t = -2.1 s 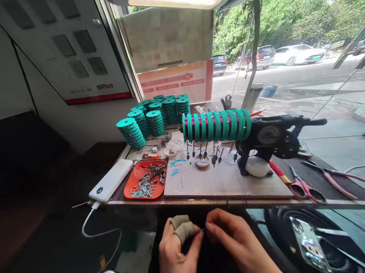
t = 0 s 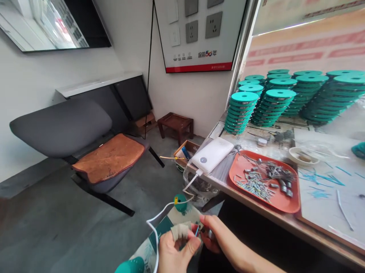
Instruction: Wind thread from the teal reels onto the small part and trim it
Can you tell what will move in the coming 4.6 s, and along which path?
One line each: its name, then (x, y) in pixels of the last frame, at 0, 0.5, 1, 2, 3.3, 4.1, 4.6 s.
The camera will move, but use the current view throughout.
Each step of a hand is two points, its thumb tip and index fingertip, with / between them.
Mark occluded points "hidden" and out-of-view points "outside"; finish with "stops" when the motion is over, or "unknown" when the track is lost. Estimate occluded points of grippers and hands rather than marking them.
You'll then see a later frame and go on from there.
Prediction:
red lighter: (208, 234) (208, 230) (207, 229) (228, 219) (220, 230) (215, 231) (251, 141)
thin blue tube with thread: (197, 231) (198, 230) (198, 229) (207, 232) (208, 231) (208, 230) hidden
left hand: (199, 235)/(197, 240) (200, 234)/(196, 240) (199, 234)/(197, 237) (206, 237)/(203, 238) (210, 237)/(208, 239) (211, 236)/(207, 239) (230, 235)/(224, 235)
right hand: (198, 212)/(201, 233) (201, 212)/(203, 234) (200, 214)/(203, 233) (206, 225)/(206, 232) (210, 209)/(216, 233) (207, 215)/(212, 232) (251, 138)/(256, 144)

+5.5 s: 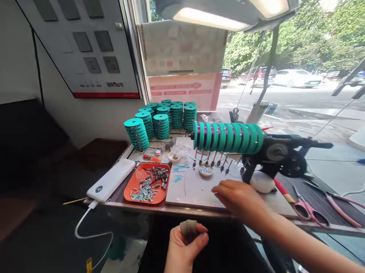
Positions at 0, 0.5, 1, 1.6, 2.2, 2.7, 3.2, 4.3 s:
left hand: (208, 236)/(203, 230) (213, 237)/(206, 235) (211, 239)/(204, 237) (209, 252)/(205, 249) (211, 253)/(208, 255) (210, 252)/(208, 254) (209, 251)/(208, 255) (207, 248)/(202, 245)
right hand: (219, 190)/(215, 193) (208, 191)/(205, 193) (216, 189)/(212, 191) (219, 218)/(218, 225) (213, 249)/(211, 256) stops

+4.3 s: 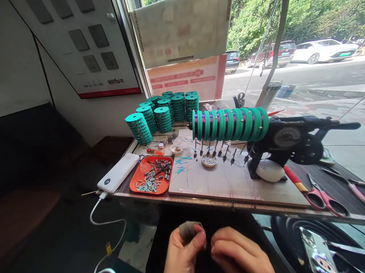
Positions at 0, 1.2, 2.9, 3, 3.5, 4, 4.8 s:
thin blue tube with thread: hidden (206, 236) hidden hidden hidden (198, 255) (195, 249)
left hand: (205, 234)/(201, 231) (206, 235)/(205, 238) (205, 240)/(203, 242) (203, 239)/(201, 241) (185, 243)/(182, 240) (195, 254)/(195, 256) (194, 252)/(191, 250)

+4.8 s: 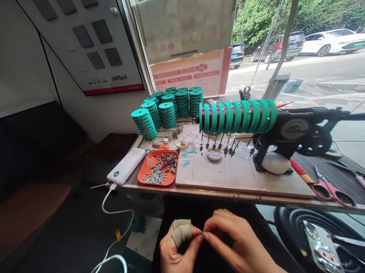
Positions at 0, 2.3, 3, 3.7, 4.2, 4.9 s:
thin blue tube with thread: (202, 233) hidden (207, 222) (207, 224) (195, 228) hidden
right hand: (206, 231)/(208, 241) (212, 222)/(210, 233) (210, 220)/(214, 231) (212, 216)/(214, 227) (197, 222)/(201, 231) (195, 208)/(193, 215)

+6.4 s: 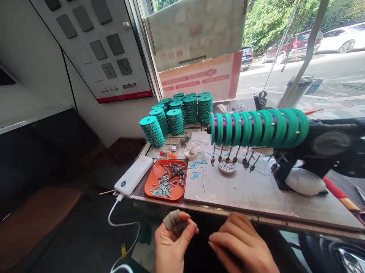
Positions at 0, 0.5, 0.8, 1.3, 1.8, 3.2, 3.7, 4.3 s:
thin blue tube with thread: hidden hidden hidden (206, 226) (213, 234) hidden hidden hidden
small metal part: (197, 228) (199, 230) (201, 233) (206, 234) (211, 236) (209, 224) hidden hidden
left hand: (198, 226)/(189, 219) (201, 231)/(188, 220) (202, 235)/(191, 225) unknown
right hand: (215, 237)/(212, 245) (212, 238)/(209, 247) (211, 236)/(209, 243) (217, 236)/(208, 231) (221, 235)/(220, 242) (220, 227)/(211, 231) (216, 203)/(216, 212) (211, 197)/(213, 207)

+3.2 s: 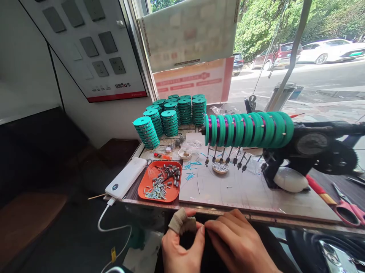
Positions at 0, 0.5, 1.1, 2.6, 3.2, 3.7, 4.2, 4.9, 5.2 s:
left hand: (201, 225)/(191, 215) (192, 217)/(191, 206) (185, 222)/(193, 203) unknown
right hand: (214, 228)/(206, 232) (211, 203)/(210, 213) (205, 198)/(208, 208) (258, 198)/(249, 201) (258, 198)/(250, 202) (227, 207)/(223, 214) (227, 206)/(223, 209) (223, 206)/(226, 219) (225, 208)/(225, 216)

